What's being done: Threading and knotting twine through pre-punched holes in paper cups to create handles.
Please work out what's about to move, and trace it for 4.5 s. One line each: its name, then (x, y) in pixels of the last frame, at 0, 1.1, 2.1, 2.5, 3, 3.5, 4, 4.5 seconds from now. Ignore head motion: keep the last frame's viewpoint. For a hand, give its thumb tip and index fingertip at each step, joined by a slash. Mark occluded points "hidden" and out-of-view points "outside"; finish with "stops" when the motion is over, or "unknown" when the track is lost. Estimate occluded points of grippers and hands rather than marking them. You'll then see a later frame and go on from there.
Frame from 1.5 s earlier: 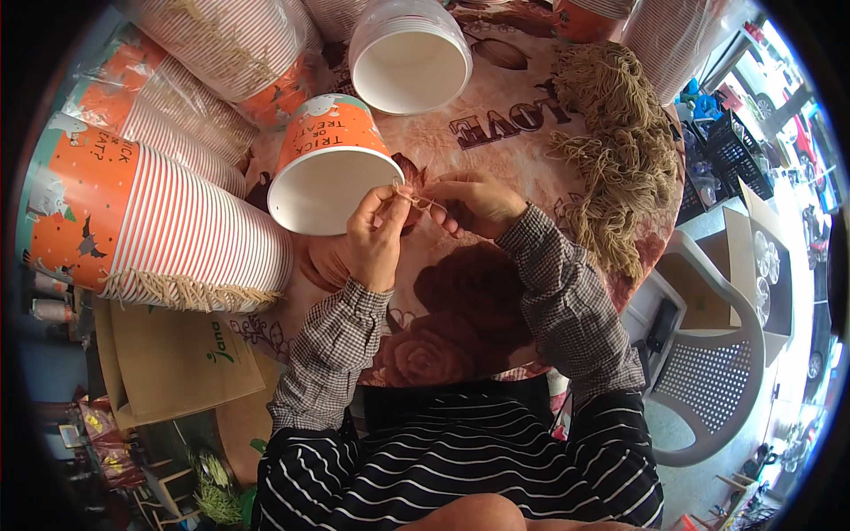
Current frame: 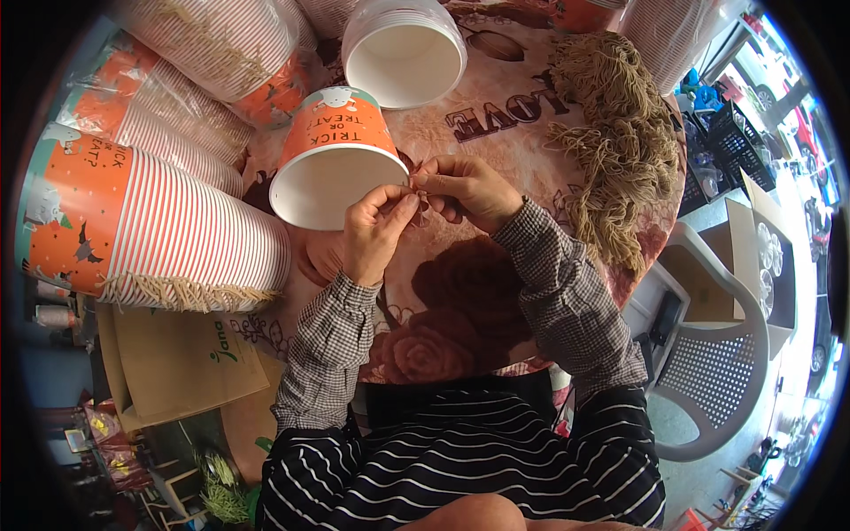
left hand: (414, 194)/(420, 195) (400, 196)/(405, 196) (411, 196)/(422, 181) (414, 194)/(417, 191) (409, 201)/(415, 201) (391, 185)/(400, 187) (408, 207)/(412, 196) (402, 197)/(408, 204)
right hand: (422, 176)/(419, 184) (418, 207)/(415, 204) (426, 212)/(421, 213) (422, 209)/(424, 206) (423, 216)/(429, 209) (433, 219)/(434, 210) (430, 215)/(433, 211) (427, 223)/(430, 221)

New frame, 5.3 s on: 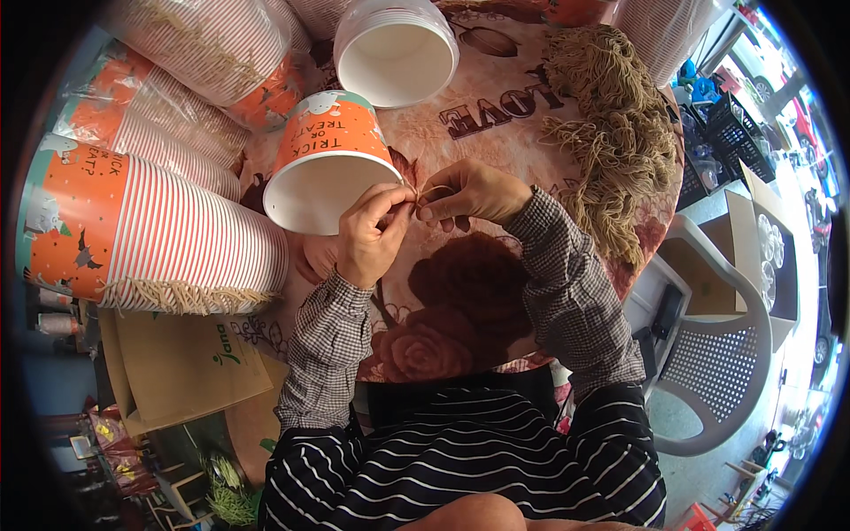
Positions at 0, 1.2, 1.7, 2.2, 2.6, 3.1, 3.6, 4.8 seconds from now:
piece of jute twine: (420, 196) (408, 186) (409, 186) (406, 186) (405, 184) (404, 184) (403, 188) (419, 193)
left hand: (411, 202)/(413, 191) (398, 196)/(408, 192) (400, 193)/(408, 191) (393, 189)/(400, 189) (394, 188)/(401, 186) (395, 190)/(402, 188) (383, 190)/(395, 193) (433, 224)/(436, 226)
right hand: (425, 214)/(426, 215) (417, 183)/(417, 186) (416, 180)/(412, 179) (412, 185)/(408, 183) (409, 185)/(407, 186) (411, 187)/(408, 186) (415, 171)/(413, 166) (429, 174)/(424, 175)

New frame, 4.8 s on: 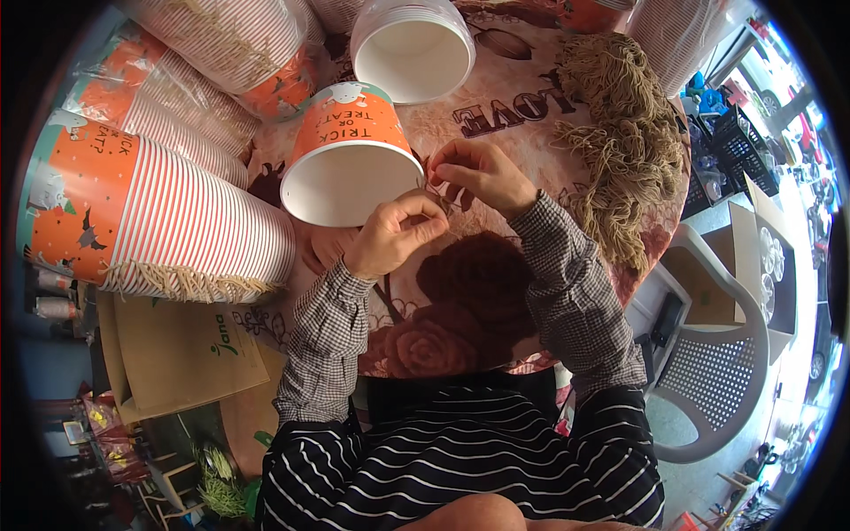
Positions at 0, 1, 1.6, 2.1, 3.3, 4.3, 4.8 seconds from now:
orange trick-or-treat paper cup: (351, 153) (366, 156) (349, 163) (302, 166) (356, 141) stops
piece of jute twine: (432, 190) (447, 178) (435, 176) (399, 168) (432, 171) (434, 178) (422, 183)
left hand: (444, 221)/(446, 223) (435, 216)/(435, 207) (453, 246)/(466, 231) (380, 167)/(380, 156) (394, 172)/(401, 167) (432, 195)/(433, 178) (400, 170)/(408, 167)
right hand: (442, 171)/(437, 172) (462, 143)/(460, 152) (451, 145)/(442, 152) (420, 212)/(418, 214) (460, 146)/(455, 149) (460, 148)/(453, 151) (433, 190)/(428, 189)

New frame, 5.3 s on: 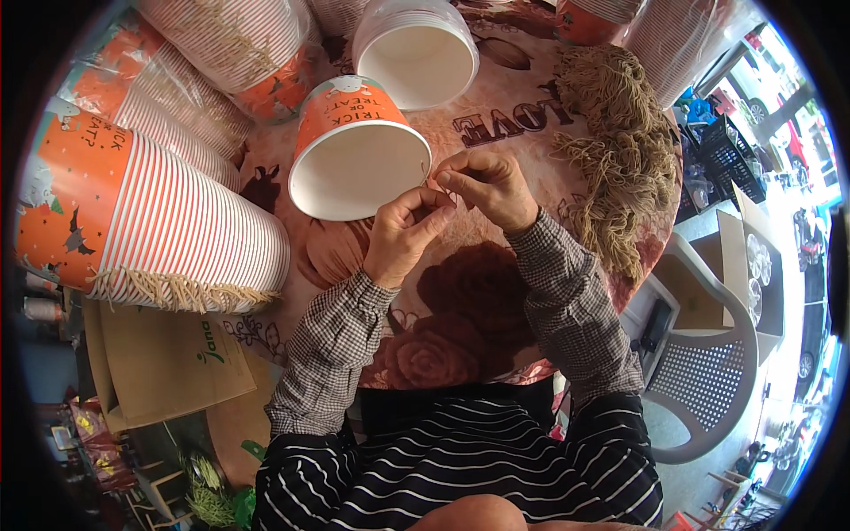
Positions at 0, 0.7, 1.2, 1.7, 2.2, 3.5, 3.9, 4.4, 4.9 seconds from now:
piece of jute twine: (436, 186) (434, 190) (428, 189) (428, 190) (422, 189) (423, 186) (420, 184) (418, 188) (425, 189)
left hand: (449, 207)/(451, 207) (435, 196)/(441, 187) (401, 181)/(407, 174) (412, 182)/(417, 181) (400, 180)/(414, 185) (415, 185)/(426, 186) (413, 184)/(422, 189) (406, 184)/(415, 194) (420, 190)/(420, 185)
right hand: (445, 176)/(439, 176) (447, 185)/(441, 184) (455, 163)/(451, 158) (441, 181)/(440, 178) (441, 195)/(438, 186) (431, 190)/(432, 190) (428, 186)/(431, 186) (431, 203)/(430, 189) (437, 187)/(437, 187)

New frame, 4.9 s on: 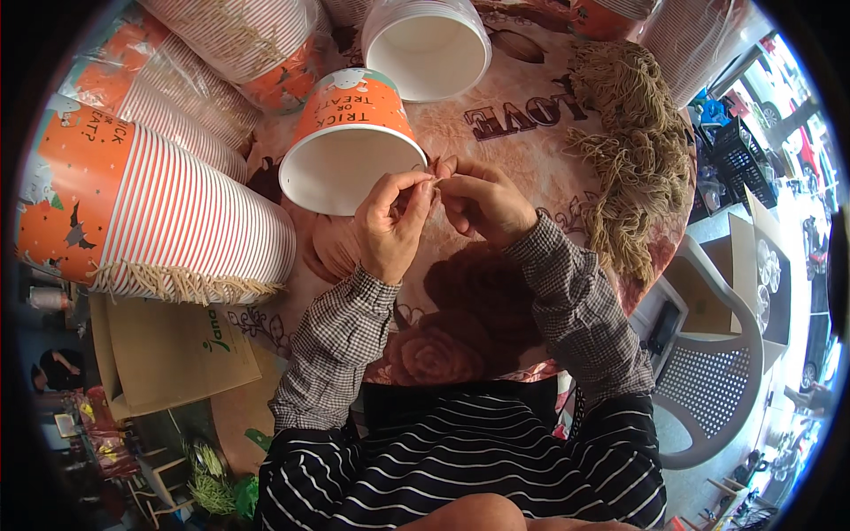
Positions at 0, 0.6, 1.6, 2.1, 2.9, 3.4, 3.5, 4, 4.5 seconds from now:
left hand: (429, 183)/(429, 178) (440, 195)/(439, 187) (426, 186)/(429, 181) (427, 190)/(428, 185) (424, 188)/(429, 179) (420, 186)/(422, 183) (422, 186)/(423, 184) (417, 191)/(428, 192) (408, 180)/(419, 181)
right hand: (446, 181)/(446, 180) (457, 173)/(454, 172) (440, 187)/(441, 186) (438, 187)/(443, 185) (436, 191)/(439, 185) (437, 191)/(440, 179) (437, 190)/(441, 179) (439, 185)/(435, 188) (429, 193)/(426, 183)

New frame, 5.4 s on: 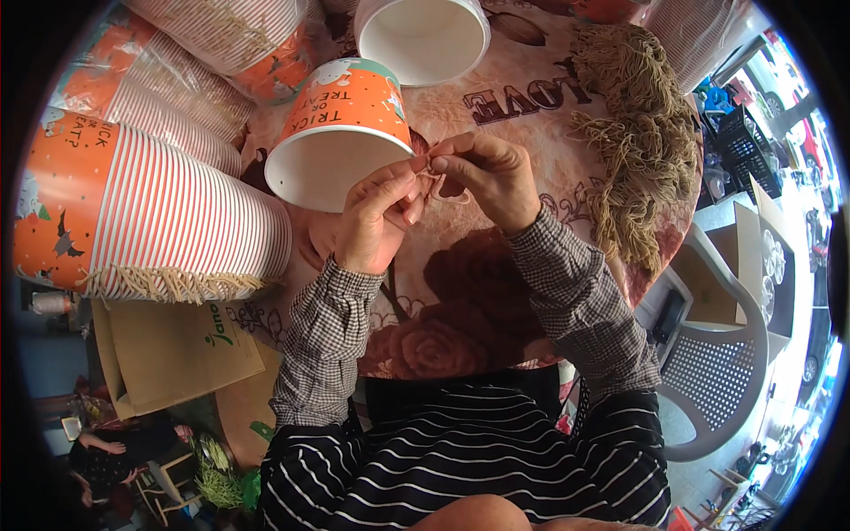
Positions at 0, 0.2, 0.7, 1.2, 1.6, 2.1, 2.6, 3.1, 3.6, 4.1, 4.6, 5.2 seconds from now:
orange trick-or-treat paper cup: (340, 133) (340, 133) (346, 133) (350, 132) (359, 131) (361, 131) (360, 134) (304, 129) (306, 132) (304, 133) (298, 132) (346, 130)
piece of jute twine: (436, 181) (432, 178) (431, 177) (440, 181) (440, 182) (444, 181) (455, 166) (418, 168) (402, 157) (405, 173) (397, 193) (431, 170)
left hand: (407, 171)/(425, 169) (411, 172)/(426, 168) (420, 175)/(428, 171) (426, 180)/(429, 182) (429, 183)/(437, 182) (433, 186)/(439, 181) (445, 191)/(450, 177) (413, 175)/(407, 147) (418, 173)/(425, 169) (398, 160)/(404, 159) (370, 149)/(377, 149) (427, 169)/(425, 167)
right hand: (444, 159)/(436, 153) (442, 159)/(437, 159) (442, 157)/(437, 163) (452, 158)/(452, 164) (449, 164)/(447, 166) (455, 155)/(459, 159) (475, 131)/(475, 137) (449, 165)/(451, 169) (437, 183)/(440, 187) (441, 207)/(446, 209) (451, 238)/(450, 238) (426, 198)/(418, 190)

